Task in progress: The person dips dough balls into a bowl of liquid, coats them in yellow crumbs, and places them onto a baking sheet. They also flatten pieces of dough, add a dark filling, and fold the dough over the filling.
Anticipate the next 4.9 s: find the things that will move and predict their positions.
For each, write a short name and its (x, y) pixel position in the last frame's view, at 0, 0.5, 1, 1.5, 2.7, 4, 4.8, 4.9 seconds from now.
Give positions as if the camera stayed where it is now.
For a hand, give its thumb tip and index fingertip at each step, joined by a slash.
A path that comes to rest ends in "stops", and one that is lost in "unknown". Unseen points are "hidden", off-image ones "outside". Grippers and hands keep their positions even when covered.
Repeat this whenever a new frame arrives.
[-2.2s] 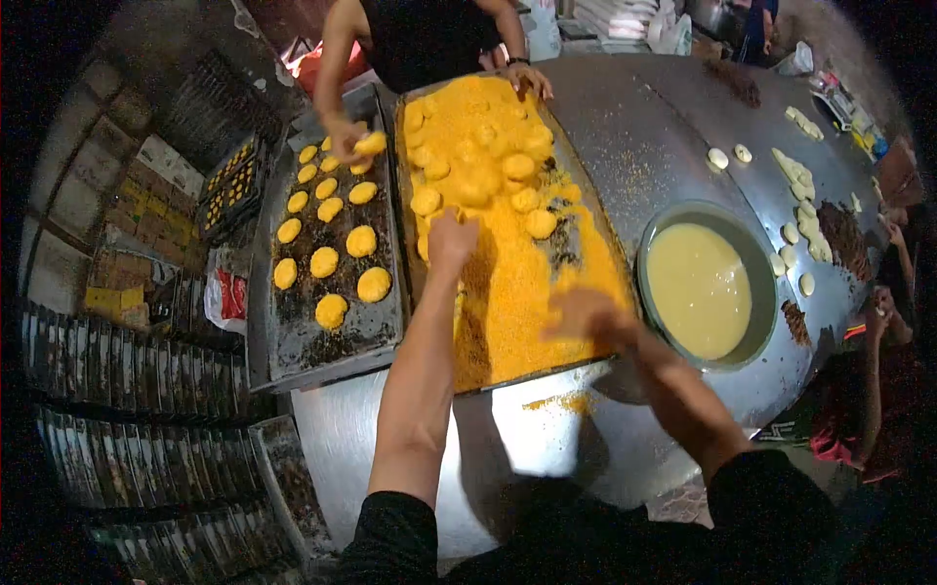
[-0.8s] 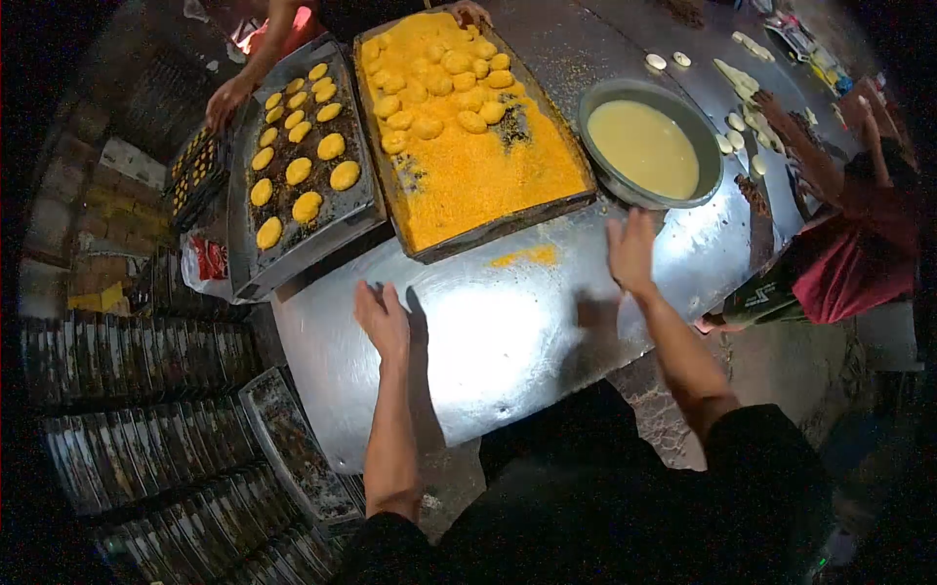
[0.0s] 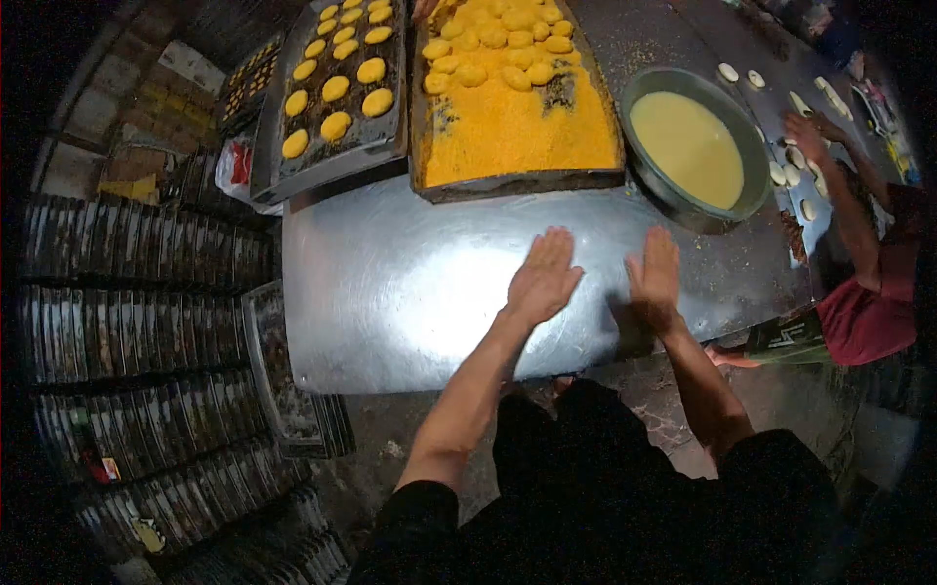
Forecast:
tray of yellow crumbs: (509, 95) (509, 95) (509, 95) (509, 95) (509, 95) (506, 73) (497, 64) (497, 64)
handful of yellow crumbs: hidden hidden hidden (444, 413) (353, 86) hidden hidden hidden
left hand: (576, 270)/(564, 235) (501, 324)/(489, 299) (476, 383)/(509, 380) (424, 400)/(444, 388) (332, 61)/(355, 43) (376, 145)/(363, 154) (593, 151)/(585, 133) (623, 160)/(612, 141)
right hand: (633, 258)/(652, 232) (527, 310)/(527, 266) (489, 366)/(480, 319) (719, 274)/(744, 270) (616, 290)/(611, 274) (496, 166)/(519, 161) (780, 240)/(782, 233) (782, 238)/(784, 231)

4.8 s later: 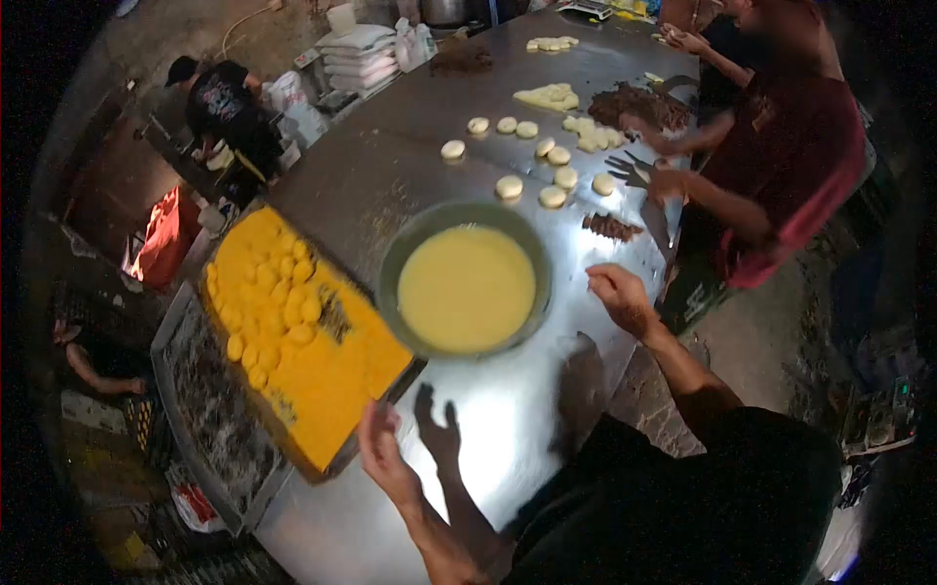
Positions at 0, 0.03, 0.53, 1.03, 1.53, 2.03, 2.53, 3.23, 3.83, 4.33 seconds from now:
piece of dough: (593, 133) (593, 133) (597, 115) (592, 94) (577, 278) (465, 523) (435, 584) (463, 574) outside (505, 566)
piece of dough: hidden hidden hidden hidden hidden (426, 561) (467, 516) (454, 526) (444, 533) (444, 533)
left hand: (383, 429)/(372, 406) (405, 416)/(392, 393) (548, 317)/(523, 314) (550, 295)/(525, 286) (507, 306)/(480, 280) (419, 573)/(397, 569) (470, 546)/(455, 528) (471, 523)/(418, 512) (446, 520)/(413, 494) (460, 492)/(421, 475)
right hand: (591, 283)/(589, 272) (593, 273)/(590, 263) (576, 141)/(576, 131) (597, 82)/(593, 84) (547, 226)/(527, 245) (449, 420)/(433, 415) (400, 468)/(383, 462) (431, 493)/(414, 481) (458, 516)/(417, 490) (462, 478)/(438, 460)

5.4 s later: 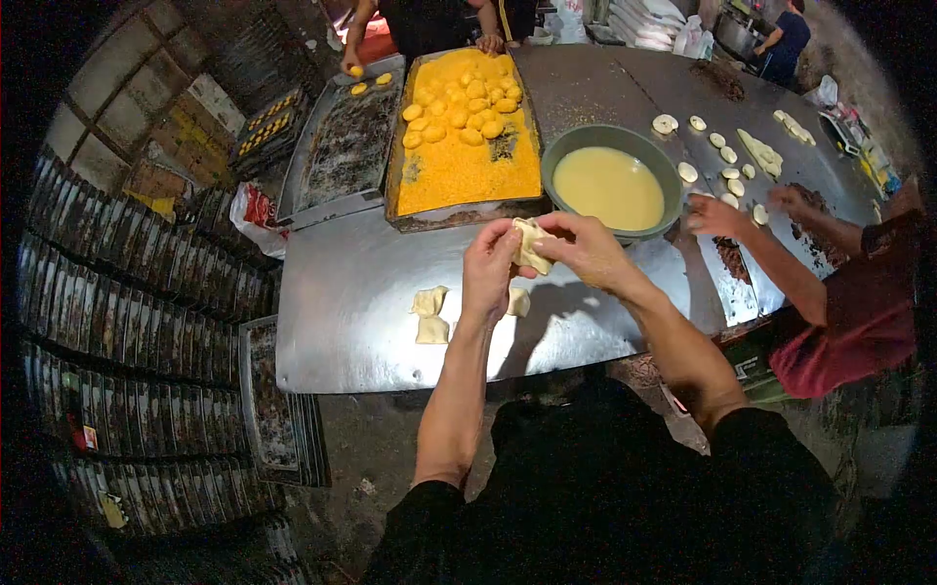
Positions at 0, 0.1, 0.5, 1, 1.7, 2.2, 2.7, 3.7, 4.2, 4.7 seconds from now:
piece of dough: (531, 246) (529, 243) (528, 276) (571, 281) (611, 287) (637, 293) (597, 247) (626, 192) (568, 228) (576, 262)
lump of dark filling: hidden hidden hidden hidden (738, 263) (745, 255) (608, 237) hidden hidden hidden
left hand: (509, 231)/(515, 223) (509, 238)/(513, 225) (508, 252)/(525, 255) (589, 222)/(596, 226) (627, 281)/(628, 276) (654, 278)/(653, 277) (605, 232)/(611, 230) (624, 155)/(647, 173) (551, 191)/(583, 208) (558, 241)/(585, 251)
right hand: (543, 238)/(540, 224) (536, 236)/(532, 225) (538, 281)/(521, 249) (606, 215)/(605, 220) (734, 271)/(741, 265) (742, 260)/(739, 263) (633, 237)/(634, 210) (662, 196)/(666, 185) (590, 249)/(585, 227) (591, 286)/(589, 270)

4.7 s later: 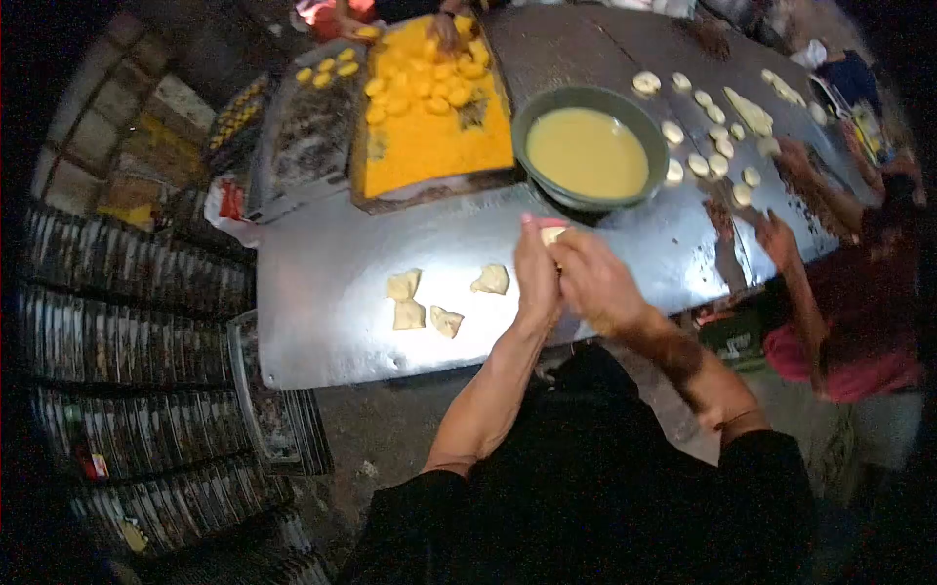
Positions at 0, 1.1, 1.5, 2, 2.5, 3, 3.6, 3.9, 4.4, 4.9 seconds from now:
piece of dough: (552, 237) (625, 298) (603, 292) (535, 260) stops
piece of dough: (490, 279) (517, 272) (451, 313) (490, 216) (629, 245) (617, 226) (601, 223) (561, 232) (570, 216) (583, 178)
lump of dark filling: hidden hidden hidden hidden (740, 198) (732, 215) (624, 208) (569, 221) hidden hidden
left hand: (530, 218)/(561, 226) (514, 257)/(516, 260) (448, 296)/(451, 294) (479, 206)/(489, 223) (634, 233)/(635, 232) (626, 212)/(619, 202) (589, 210)/(604, 213) (565, 228)/(566, 218) (561, 184)/(573, 178) (560, 141)/(595, 162)
right hand: (568, 266)/(565, 249) (611, 252)/(619, 227) (604, 283)/(608, 266) (511, 214)/(513, 210) (676, 251)/(680, 233) (729, 234)/(730, 239) (618, 219)/(612, 206) (579, 217)/(574, 213) (596, 205)/(592, 178) (606, 190)/(602, 169)

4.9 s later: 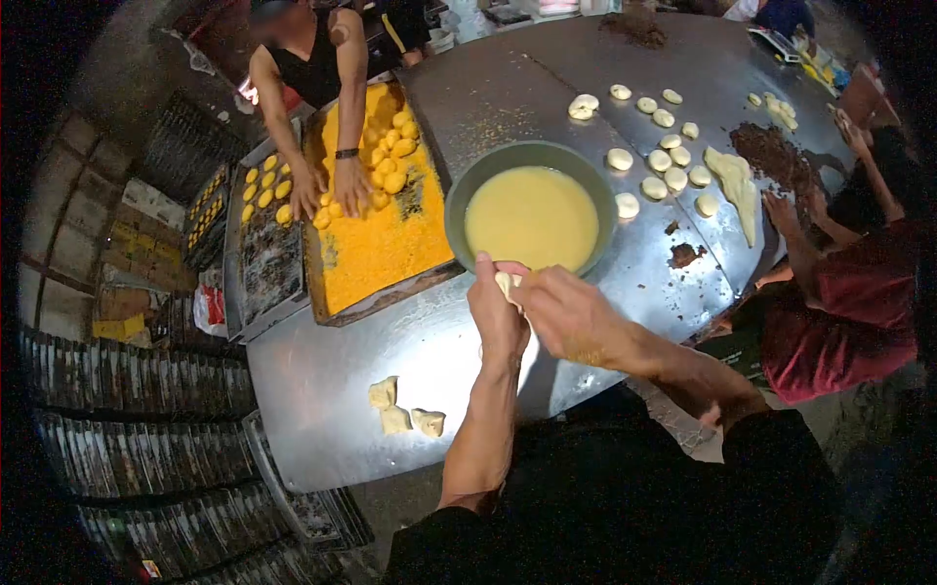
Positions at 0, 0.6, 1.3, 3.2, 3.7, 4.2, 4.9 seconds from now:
piece of dough: (511, 288) (605, 292) (782, 322) hidden (621, 357) (511, 309) (499, 311)
piece of dough: (382, 392) (382, 392) hidden hidden hidden (366, 393) (462, 354)
left hand: (478, 256)/(520, 267) (598, 269)/(627, 288) (797, 332)/(806, 310) unknown
right hand: (530, 312)/(520, 292) (625, 333)/(623, 315) (817, 347)/(821, 340) unknown

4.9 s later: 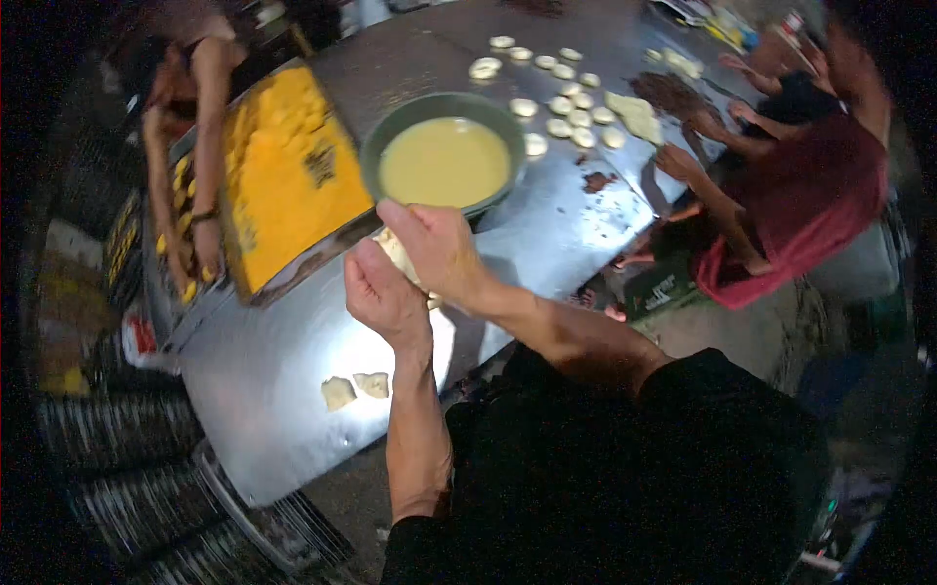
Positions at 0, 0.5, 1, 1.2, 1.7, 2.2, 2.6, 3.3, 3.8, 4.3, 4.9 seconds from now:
piece of dough: (395, 256) (524, 256) (551, 227) (552, 210) (469, 229) (477, 199) (500, 157) (429, 244) (565, 262) (535, 260) (492, 259)
lump of dark filling: hidden (602, 170) (616, 180) (592, 179) (471, 227) hidden hidden hidden hidden hidden hidden
left hand: (359, 246)/(384, 253) (525, 254)/(523, 248) (548, 220)/(547, 223) (545, 203)/(550, 204) (474, 228)/(469, 212) (453, 185)/(474, 184) (449, 138)/(495, 141) (404, 233)/(440, 231) (525, 288)/(529, 270) (550, 210)/(554, 193) (346, 355)/(334, 348)
right hand: (386, 225)/(398, 236) (590, 201)/(587, 199) (611, 192)/(615, 192) (596, 179)/(593, 179) (486, 211)/(481, 207) (498, 194)/(490, 173) (519, 162)/(519, 143) (454, 266)/(440, 251) (567, 258)/(572, 255) (534, 237)/(533, 209) (508, 268)/(499, 254)

